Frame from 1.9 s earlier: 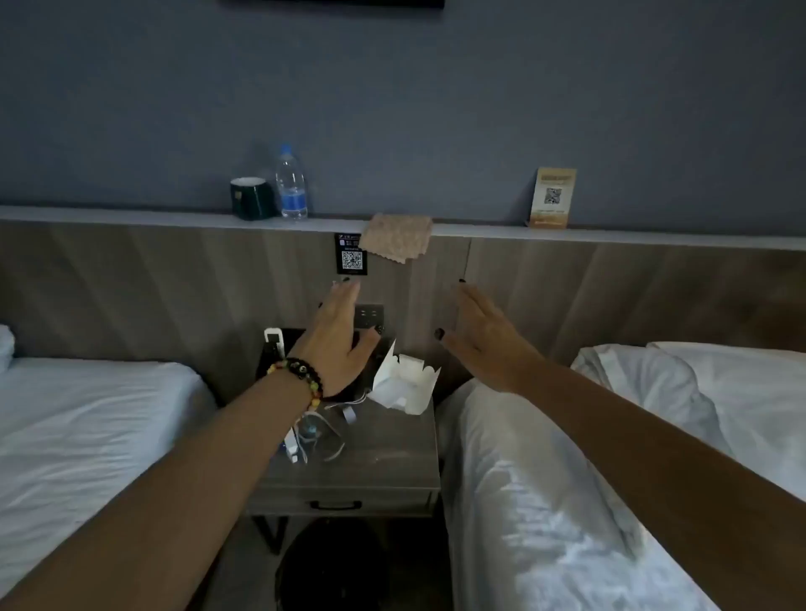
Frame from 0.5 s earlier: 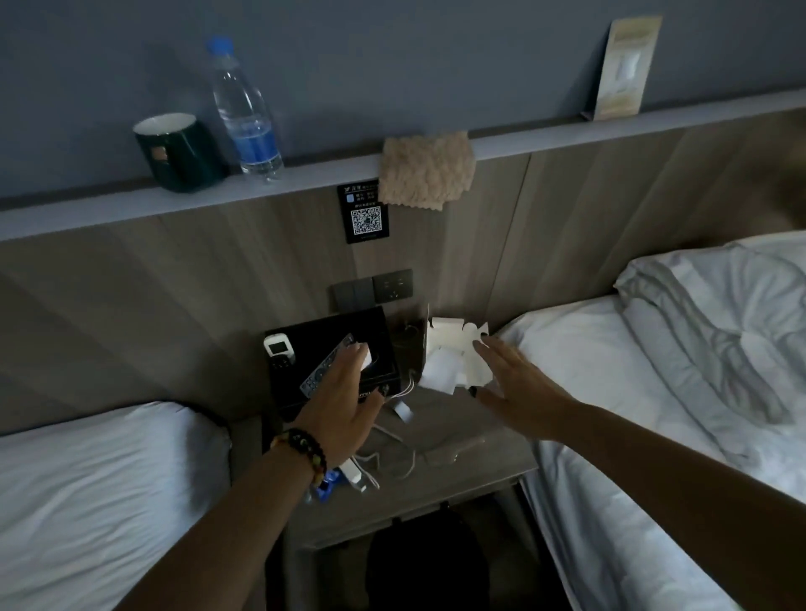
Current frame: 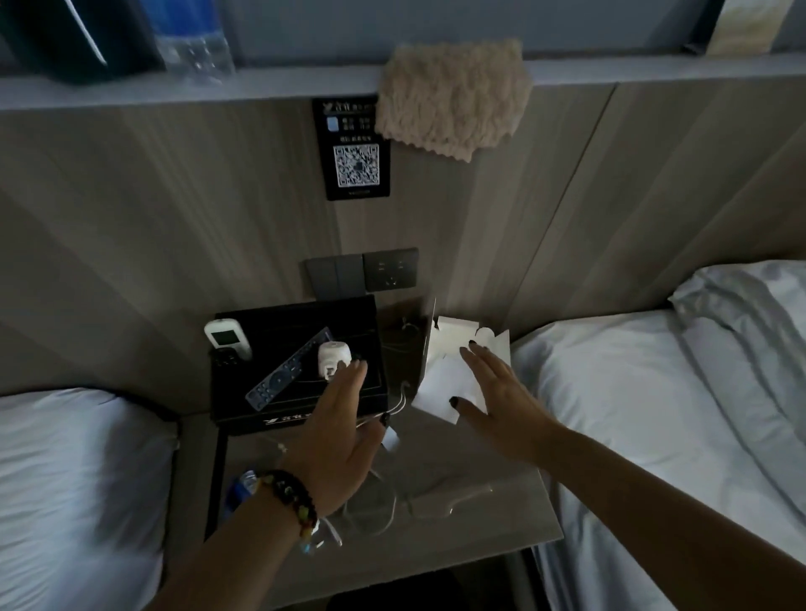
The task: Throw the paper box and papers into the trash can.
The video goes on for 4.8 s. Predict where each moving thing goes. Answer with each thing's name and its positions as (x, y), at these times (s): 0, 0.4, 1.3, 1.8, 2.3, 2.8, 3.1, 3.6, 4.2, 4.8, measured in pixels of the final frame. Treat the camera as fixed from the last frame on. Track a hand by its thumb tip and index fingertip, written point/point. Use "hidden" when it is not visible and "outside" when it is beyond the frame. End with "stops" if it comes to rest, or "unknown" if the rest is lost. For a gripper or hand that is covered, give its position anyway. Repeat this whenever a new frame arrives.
white printed paper sheet: (442, 388) (442, 388) (442, 388) (442, 388) (442, 388) (447, 390) (479, 386) (405, 569) outside outside
left hand: (380, 415)/(362, 355) (401, 418)/(393, 360) (397, 569)/(381, 516) outside (338, 607)/(328, 581) (343, 597)/(354, 563) (354, 601)/(366, 568) outside/(358, 591) outside outside/(297, 604)
right hand: (453, 396)/(462, 342) (447, 373)/(454, 332) (466, 495)/(479, 435) (462, 561)/(475, 506) (453, 456)/(465, 425) (468, 403)/(463, 389) (525, 420)/(510, 412) (464, 609)/(456, 609) outside (407, 610)/outside

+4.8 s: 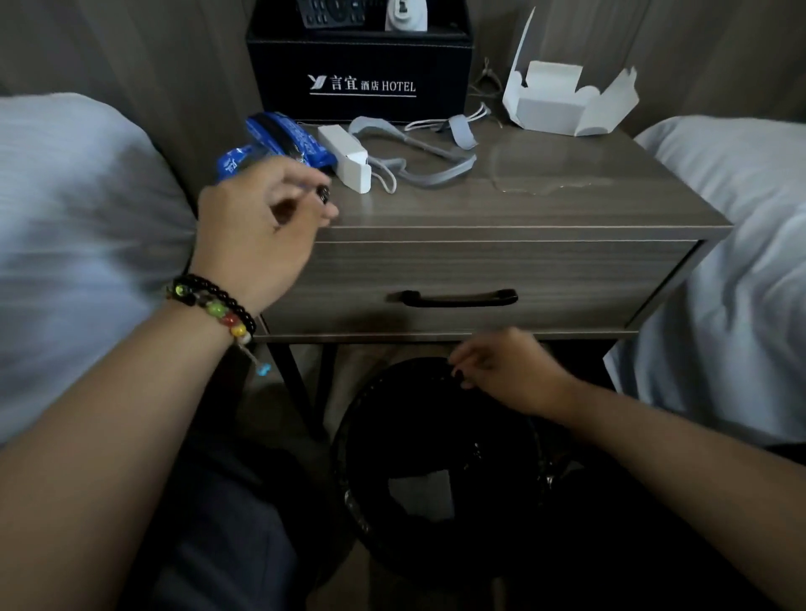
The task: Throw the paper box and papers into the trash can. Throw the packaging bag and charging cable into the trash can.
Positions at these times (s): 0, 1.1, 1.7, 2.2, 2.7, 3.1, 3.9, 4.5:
blue plastic packaging bag: (282, 142) (304, 99) (470, 207) (485, 356) (447, 440) (407, 460) stops
white looped cord: (384, 178) (384, 178) (384, 178) (384, 178) (384, 178) (384, 178) (389, 175) (306, 51)
left hand: (316, 190)/(330, 179) (310, 138)/(267, 85) (446, 255)/(422, 186) (461, 372)/(474, 326) (437, 326)/(442, 283) (367, 171)/(372, 146) (335, 166)/(351, 111) (311, 109)/(253, 16)
right hand: (465, 367)/(451, 369) (425, 183)/(424, 141) (487, 214)/(493, 165) (493, 380)/(498, 350) (447, 462)/(453, 422) (454, 254)/(445, 210) (395, 128)/(395, 139) (349, 31)/(339, 42)

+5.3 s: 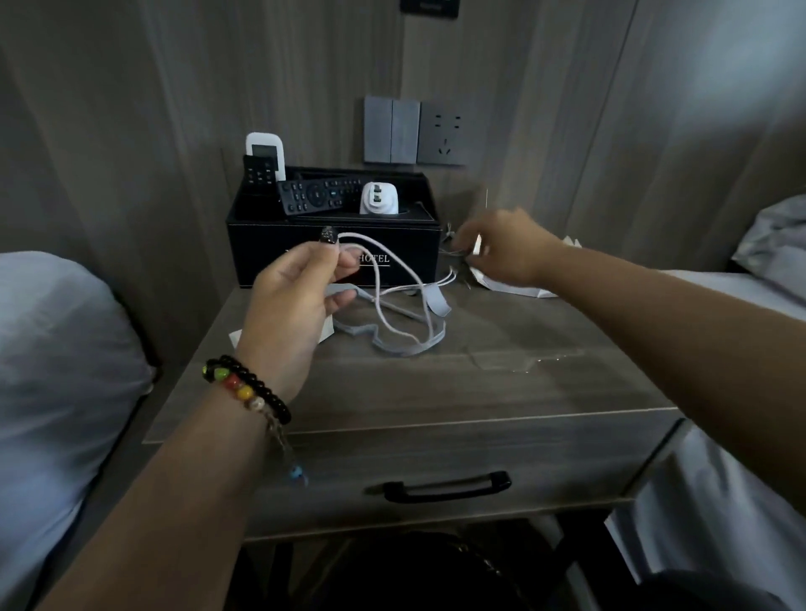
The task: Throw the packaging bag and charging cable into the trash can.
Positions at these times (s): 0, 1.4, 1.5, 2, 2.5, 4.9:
white looped cord: (384, 280) (431, 388) (449, 436) outside hidden hidden
white looped cord: (428, 285) (606, 296) (610, 344) (503, 593) (494, 556) hidden
white looped cord: (448, 242) (448, 242) (448, 242) (448, 242) (448, 242) (460, 222)
left hand: (335, 246)/(356, 271) (436, 379)/(437, 345) (455, 432)/(469, 402) (423, 578)/(435, 560) (457, 549)/(472, 608) (389, 347)/(376, 338)
right hand: (473, 251)/(457, 250) (551, 315)/(549, 296) (551, 356)/(557, 335) (526, 544)/(500, 550) (490, 535)/(482, 529) (457, 214)/(462, 209)

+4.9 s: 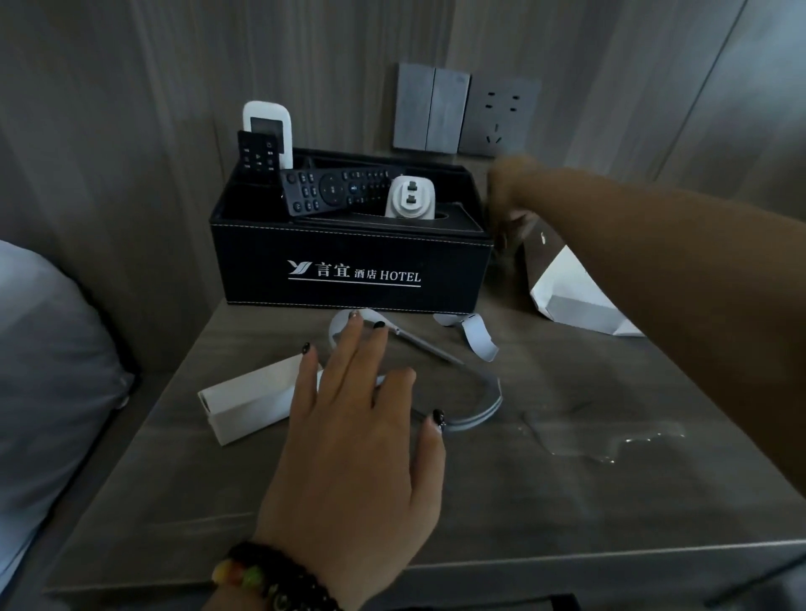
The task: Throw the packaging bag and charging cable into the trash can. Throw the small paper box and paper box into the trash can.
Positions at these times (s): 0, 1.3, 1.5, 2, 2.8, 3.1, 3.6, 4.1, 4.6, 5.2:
white looped cord: (508, 231) (470, 400) (415, 462) (326, 427) outside outside outside outside outside hidden
small grey paper strip: (476, 335) (476, 335) (476, 335) (480, 341) (496, 479) (507, 521) (362, 517) (346, 476) outside hidden
grey goggle-shaped plastic frame: (428, 368) (428, 368) (428, 368) (428, 368) (428, 368) (428, 368) (415, 380) (452, 378) outside outside
left hand: (426, 422)/(403, 395) (416, 347)/(465, 444) (357, 339)/(410, 397) (351, 371)/(359, 349) (459, 430)/(545, 535) (509, 563)/(524, 575) (323, 594)/outside (324, 540)/(338, 479) outside outside
right hand: (503, 220)/(509, 214) (551, 470)/(571, 511) (543, 496)/(569, 524) (470, 320)/(494, 329) (535, 524)/(546, 494) (578, 571)/(539, 535) (488, 407)/(452, 376) (500, 331)/(492, 342) outside outside

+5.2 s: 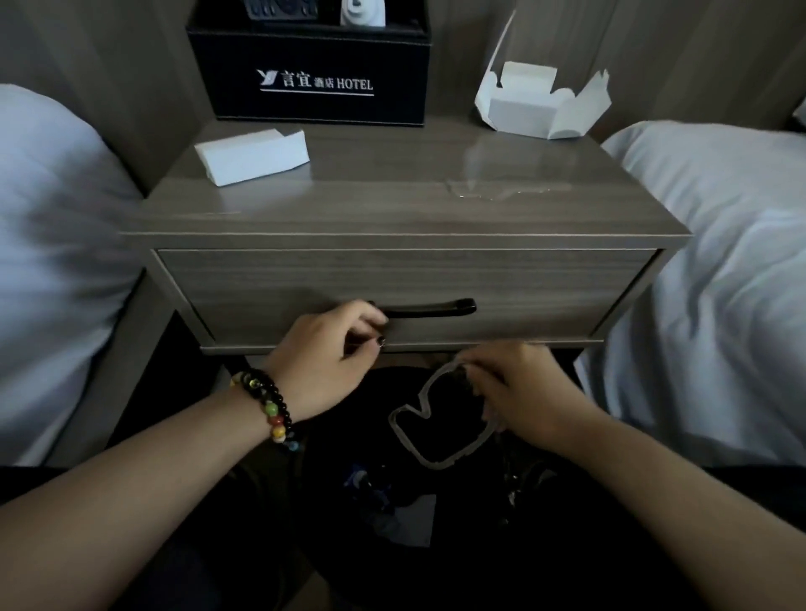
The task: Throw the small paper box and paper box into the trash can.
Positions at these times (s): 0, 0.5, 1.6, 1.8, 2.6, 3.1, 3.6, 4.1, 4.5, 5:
grey goggle-shaped plastic frame: (443, 418) (384, 514) stops
small narrow white paper box: (252, 157) (252, 157) (387, 161) (414, 145) (445, 178) (451, 194) (440, 202) (442, 189) (451, 197) (435, 239)
left hand: (378, 339)/(389, 322) (289, 195)/(295, 159) (373, 134)/(409, 146) (385, 100)/(410, 136) (455, 191)/(461, 126) (455, 203)/(455, 94) (449, 198)/(456, 139) (453, 180)/(446, 142) (435, 235)/(439, 167) (428, 298)/(422, 196)
right hand: (470, 363)/(460, 376) (376, 400)/(376, 389) (389, 142)/(412, 89) (415, 155)/(444, 77) (504, 119)/(491, 83) (496, 142)/(476, 152) (475, 166)/(461, 150) (433, 251)/(451, 133) (453, 235)/(452, 153) (453, 287)/(447, 194)

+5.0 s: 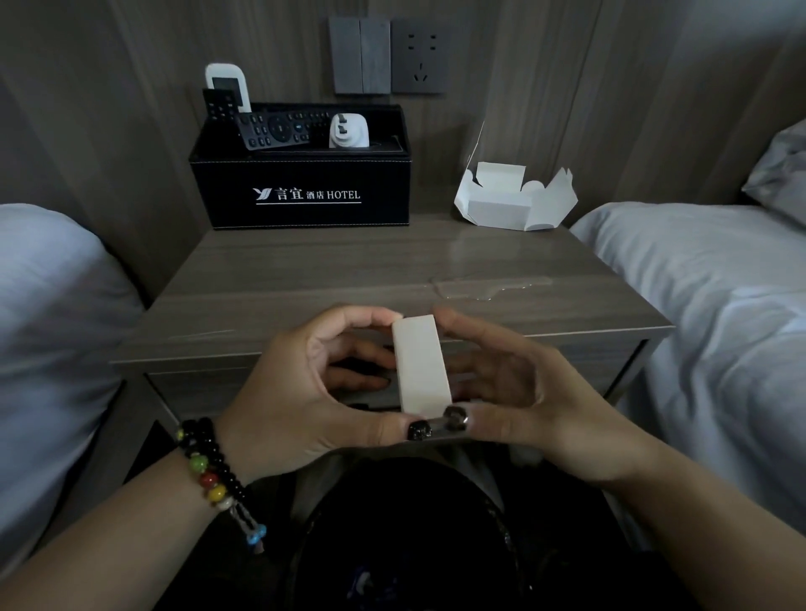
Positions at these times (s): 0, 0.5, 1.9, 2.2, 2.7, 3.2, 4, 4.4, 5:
small narrow white paper box: (422, 365) (417, 475) hidden hidden hidden hidden hidden hidden hidden
large unfolded white paper box: (513, 198) (513, 198) (513, 198) (514, 201) (537, 126) (459, 153) (441, 282) (424, 313) (460, 308)
left hand: (418, 435)/(407, 320) (401, 474)/(398, 424) (384, 286)/(362, 227) (357, 270)/(366, 233) (368, 253)/(378, 236) (413, 234)/(364, 169) (410, 250)/(395, 226) (372, 225)/(387, 233) (396, 268)/(426, 280)
right hand: (443, 422)/(431, 312) (427, 478)/(419, 428) (554, 181)/(594, 161) (568, 187)/(576, 210) (633, 151)/(607, 158) (551, 281)/(553, 263) (602, 192)/(553, 145) (564, 225)/(487, 240) (568, 238)/(539, 277)

